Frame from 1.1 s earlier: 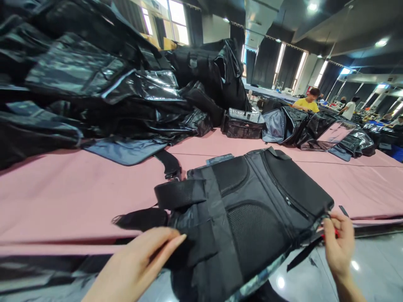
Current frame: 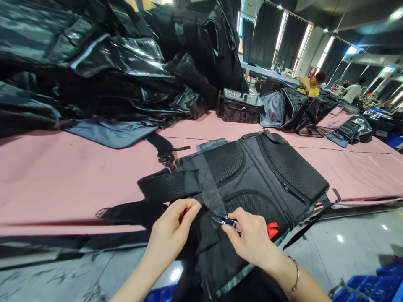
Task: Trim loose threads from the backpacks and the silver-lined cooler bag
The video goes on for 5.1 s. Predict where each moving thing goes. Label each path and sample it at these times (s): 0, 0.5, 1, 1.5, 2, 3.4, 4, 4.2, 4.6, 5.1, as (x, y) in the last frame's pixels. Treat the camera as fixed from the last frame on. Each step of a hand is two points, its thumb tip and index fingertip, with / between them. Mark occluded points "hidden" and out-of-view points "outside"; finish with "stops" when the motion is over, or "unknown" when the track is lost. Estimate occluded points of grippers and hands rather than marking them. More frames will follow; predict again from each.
black and camouflage backpack: (244, 197) (244, 198) (242, 197) (240, 197) (236, 197) (246, 186) (244, 181) (245, 182) stops
black thread snips with red tail: (230, 222) (230, 221) (229, 219) (228, 215) (214, 173) (257, 148) (257, 153) (254, 155) stops
left hand: (198, 205)/(199, 210) (208, 207)/(207, 214) (204, 204)/(200, 218) (194, 168)/(196, 176) (192, 169)/(193, 172) (228, 147)/(231, 147) (246, 145)/(242, 146) (244, 144)/(240, 147) (245, 144)/(242, 147) (246, 146)/(242, 147)
right hand: (226, 227)/(229, 223) (226, 225)/(229, 221) (227, 222)/(229, 220) (228, 221)/(230, 214) (210, 179)/(215, 172) (258, 144)/(257, 148) (255, 152)/(257, 153) (252, 156)/(254, 156) stops

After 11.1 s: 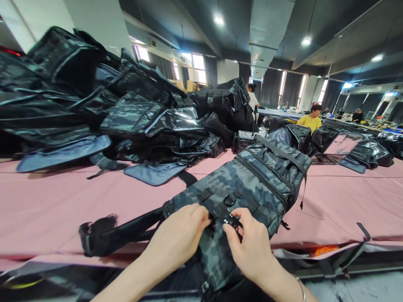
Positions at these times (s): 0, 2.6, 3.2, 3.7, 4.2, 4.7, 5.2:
black and camouflage backpack: (239, 206) (219, 226) (217, 244) (211, 244) (213, 242) stops
black thread snips with red tail: (232, 221) (274, 221) (242, 243) (244, 250) stops
right hand: (229, 224)/(231, 218) (277, 221)/(270, 215) (248, 245)/(236, 243) (250, 248)/(239, 248) (252, 251)/(240, 248) (250, 249)/(239, 247) (250, 249)/(239, 247)

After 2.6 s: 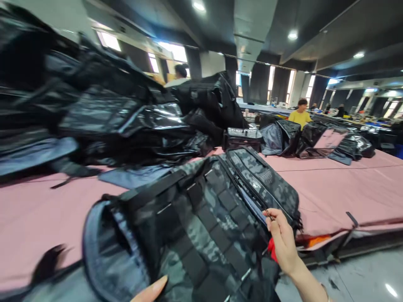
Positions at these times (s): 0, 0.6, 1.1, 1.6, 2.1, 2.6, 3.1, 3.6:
black and camouflage backpack: (211, 231) (210, 249) (204, 249) (205, 248) stops
black thread snips with red tail: (269, 220) (237, 245) (239, 251) stops
right hand: (272, 219)/(265, 213) (243, 246)/(231, 245) (246, 249)/(234, 251) (248, 252)/(235, 250) (246, 249)/(234, 249) stops

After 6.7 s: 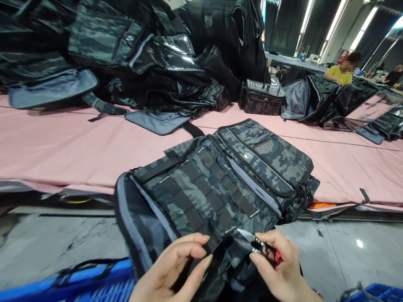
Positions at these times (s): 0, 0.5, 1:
black thread snips with red tail: (258, 245) (250, 252) (255, 246)
right hand: (252, 255)/(254, 246) (249, 260)/(247, 254) (257, 252)/(255, 250)

